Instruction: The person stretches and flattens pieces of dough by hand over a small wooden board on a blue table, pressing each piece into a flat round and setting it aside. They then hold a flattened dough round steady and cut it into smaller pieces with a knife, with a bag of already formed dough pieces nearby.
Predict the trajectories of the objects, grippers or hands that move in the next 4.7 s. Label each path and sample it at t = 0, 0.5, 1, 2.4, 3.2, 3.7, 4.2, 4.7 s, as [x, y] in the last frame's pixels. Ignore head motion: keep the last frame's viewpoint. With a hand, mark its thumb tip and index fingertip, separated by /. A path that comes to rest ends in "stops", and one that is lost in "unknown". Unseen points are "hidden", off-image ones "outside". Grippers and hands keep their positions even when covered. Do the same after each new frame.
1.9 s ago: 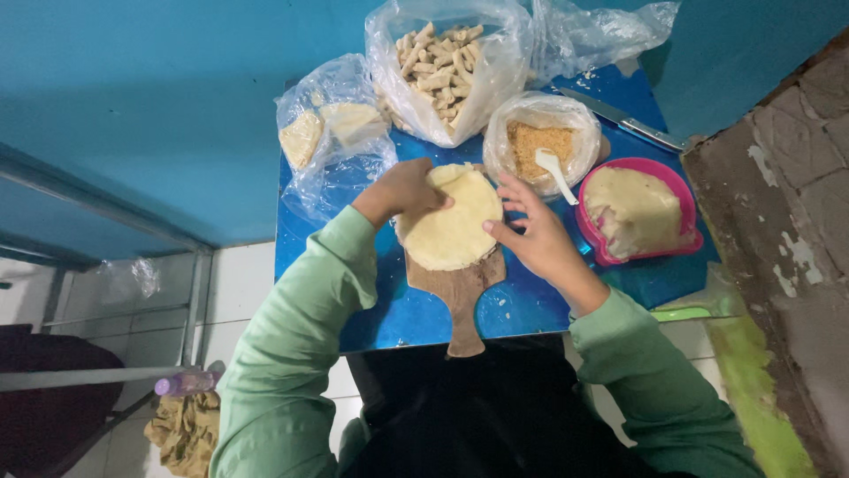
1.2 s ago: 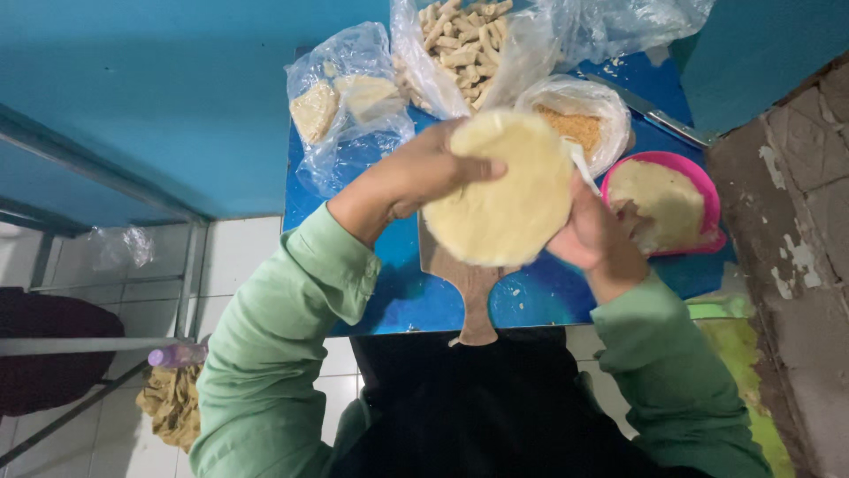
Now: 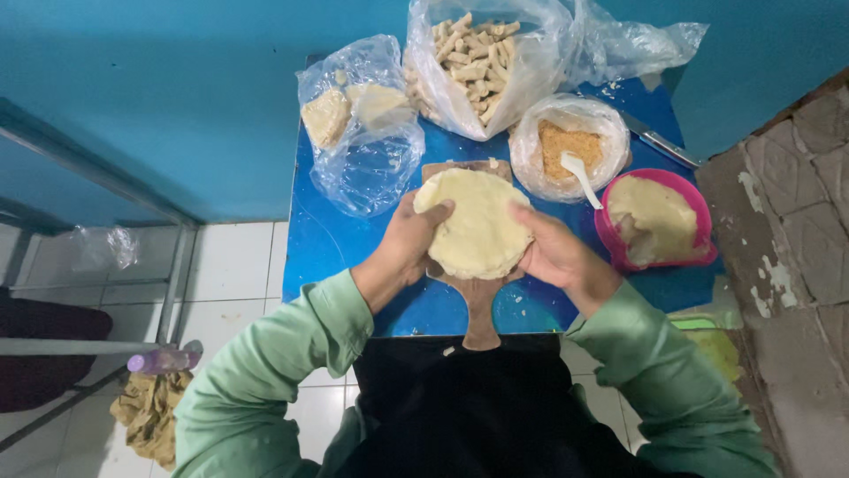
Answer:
round stack of flat dough sheets: [474, 223] [478, 226] [477, 225] [487, 209] [489, 209] [488, 208] [482, 217] [480, 206]
left hand: [452, 201]/[452, 186] [445, 239]/[424, 209] [474, 240]/[466, 192] [490, 298]/[484, 256] [489, 288]/[480, 247] [492, 288]/[480, 241] [493, 310]/[471, 250] [454, 297]/[426, 255]
right hand: [518, 202]/[481, 204] [501, 206]/[499, 174] [478, 239]/[480, 190] [655, 183]/[660, 159] [654, 181]/[661, 164] [653, 184]/[665, 158] [655, 190]/[670, 165] [685, 199]/[705, 175]

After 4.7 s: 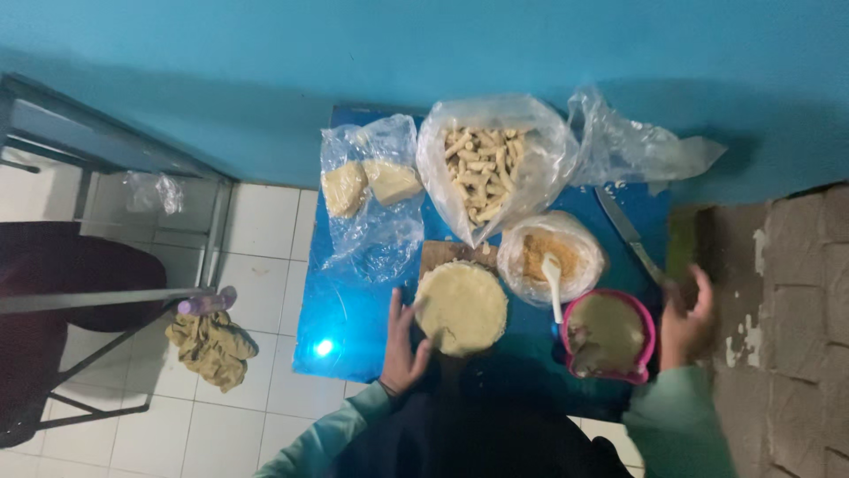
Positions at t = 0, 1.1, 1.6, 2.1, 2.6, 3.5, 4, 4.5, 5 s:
round stack of flat dough sheets: [460, 308] [460, 308] [460, 308] [464, 303] [463, 298] [469, 302] [466, 305] [458, 291] [459, 281]
left hand: [437, 345]/[419, 306] [422, 342]/[421, 297] [422, 334]/[420, 293] [431, 290]/[427, 273] [457, 280]/[427, 260] [472, 291]/[461, 264] [444, 288]/[447, 274] [434, 290]/[422, 303] [446, 298]/[444, 282]
right hand: [668, 285]/[694, 266] [670, 299]/[669, 296] [702, 296]/[671, 283] [530, 329]/[527, 323] [490, 312]/[498, 313] [499, 309]/[500, 313] [540, 288]/[489, 281] [473, 268]/[489, 256] [461, 295]/[465, 261]

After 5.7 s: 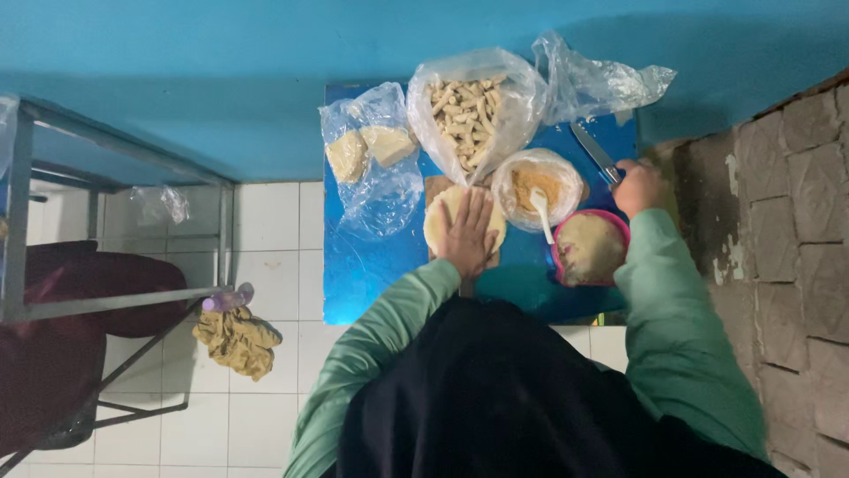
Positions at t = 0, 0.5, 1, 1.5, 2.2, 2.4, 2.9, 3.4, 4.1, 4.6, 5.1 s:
kitchen knife: [606, 165] [648, 173] [489, 242] [480, 240] [480, 241] [479, 242] [470, 239] [478, 245] [479, 255] [480, 255] [483, 268]
left hand: [500, 231]/[492, 193] [430, 238]/[415, 228] [455, 234]/[427, 223] [451, 239]/[423, 233] [452, 213]/[467, 203] [452, 216]/[464, 208] [453, 218]/[465, 212] [456, 217]/[463, 212] [451, 219]/[457, 212] [462, 232]/[477, 219] [455, 234]/[473, 222]
right hand: [609, 174]/[616, 151] [639, 183]/[644, 176] [493, 258]/[498, 248] [483, 256]/[490, 244] [481, 256]/[492, 246] [480, 257]/[493, 245] [468, 244]/[480, 238] [480, 258]/[491, 255] [483, 265]/[494, 263] [480, 273]/[491, 267] [489, 293]/[502, 288]

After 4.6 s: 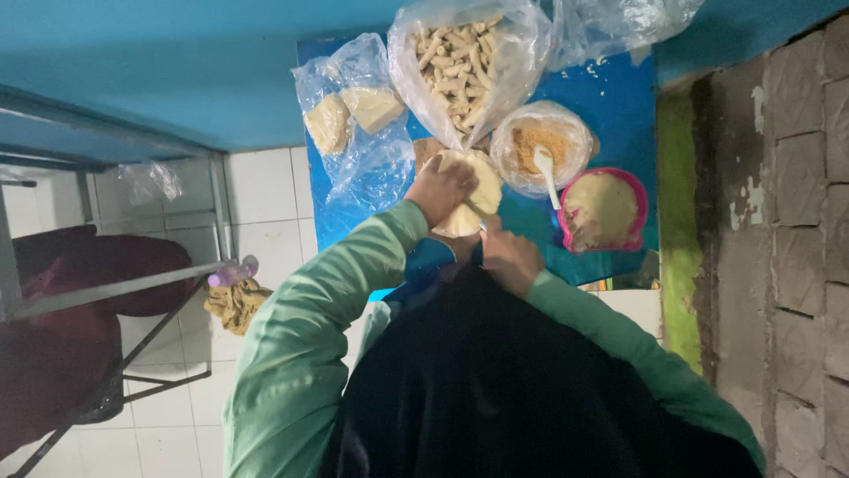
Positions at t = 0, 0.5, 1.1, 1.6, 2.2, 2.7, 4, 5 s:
kitchen knife: [482, 219] [485, 231] [475, 228] [483, 227] [482, 220] [481, 217] [481, 224] [465, 208]
left hand: [462, 195]/[477, 180] [454, 198]/[473, 183] [456, 194]/[472, 178] [456, 193]/[478, 178] [447, 196]/[463, 171] [437, 191]/[416, 184] [435, 190]/[410, 183] [447, 203]/[425, 172]
right hand: [483, 238]/[495, 231] [493, 256]/[506, 251] [481, 242]/[492, 240] [488, 247]/[499, 245] [489, 243]/[500, 240] [492, 240]/[502, 239] [493, 249]/[504, 248] [469, 216]/[480, 218]

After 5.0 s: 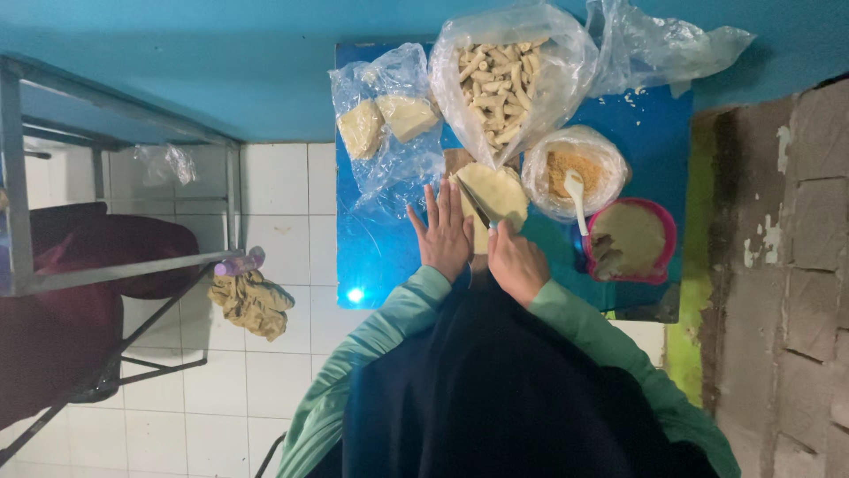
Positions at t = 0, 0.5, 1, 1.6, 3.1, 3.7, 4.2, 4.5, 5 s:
half-moon piece of dough: hidden hidden hidden [463, 215] [454, 213] [454, 214] [447, 224] [431, 228] [485, 219]
kitchen knife: [487, 222] [478, 220] [497, 239] [566, 272] [565, 319] stops
left hand: [470, 215]/[451, 182] [472, 217]/[452, 185] [472, 215]/[452, 183] [446, 213]/[435, 214] [451, 202]/[445, 201] [458, 208]/[437, 208] [438, 233]/[452, 245] [438, 234]/[432, 222] [476, 228]/[479, 205]
right hand: [492, 231]/[502, 234] [485, 233]/[499, 230] [511, 265]/[523, 265] [556, 288]/[565, 272] [472, 245]/[486, 216] [455, 235]/[472, 223] [439, 243]/[446, 247] [456, 230]/[448, 242] [541, 189]/[490, 188]

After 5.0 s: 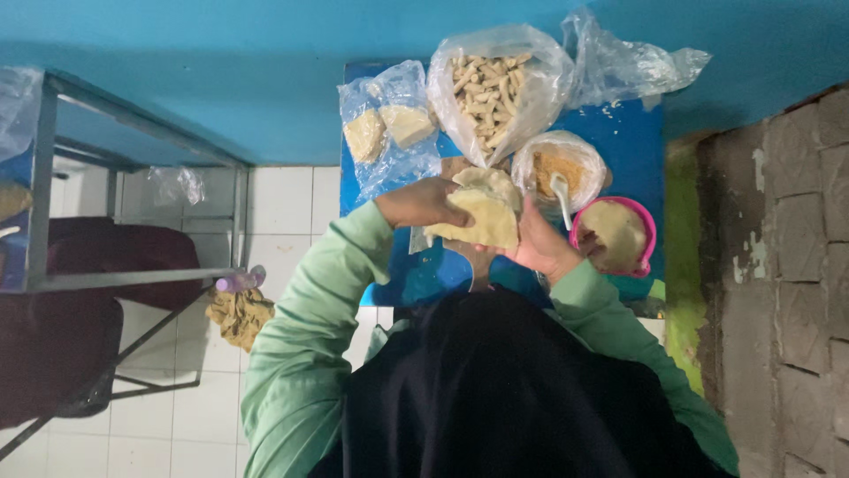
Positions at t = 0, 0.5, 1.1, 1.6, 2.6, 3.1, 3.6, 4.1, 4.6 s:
round stack of flat dough sheets: [491, 185] [500, 197] [497, 200] [499, 199] [510, 205] [473, 209] [474, 210] [482, 209] [477, 215]
half-moon piece of dough: [478, 220] [493, 200] [493, 202] [494, 201] [507, 205] [472, 210] [475, 211] [482, 211] [478, 217]
kitchen knife: [543, 279] [543, 279] [543, 279] [543, 279] [543, 279] [543, 279] [543, 279] [543, 279] [543, 249]
left hand: [469, 226]/[472, 208] [498, 183]/[483, 169] [494, 182]/[481, 166] [502, 195]/[487, 173] [518, 201]/[484, 166] [459, 212]/[453, 210] [491, 239]/[453, 205] [486, 246]/[467, 195] [468, 224]/[445, 198]
right hand: [529, 191]/[483, 193] [497, 202]/[498, 193] [499, 199]/[511, 195] [501, 197]/[518, 193] [512, 208]/[513, 195] [485, 204]/[479, 193] [484, 198]/[488, 169] [553, 256]/[556, 244] [535, 269]/[535, 259]

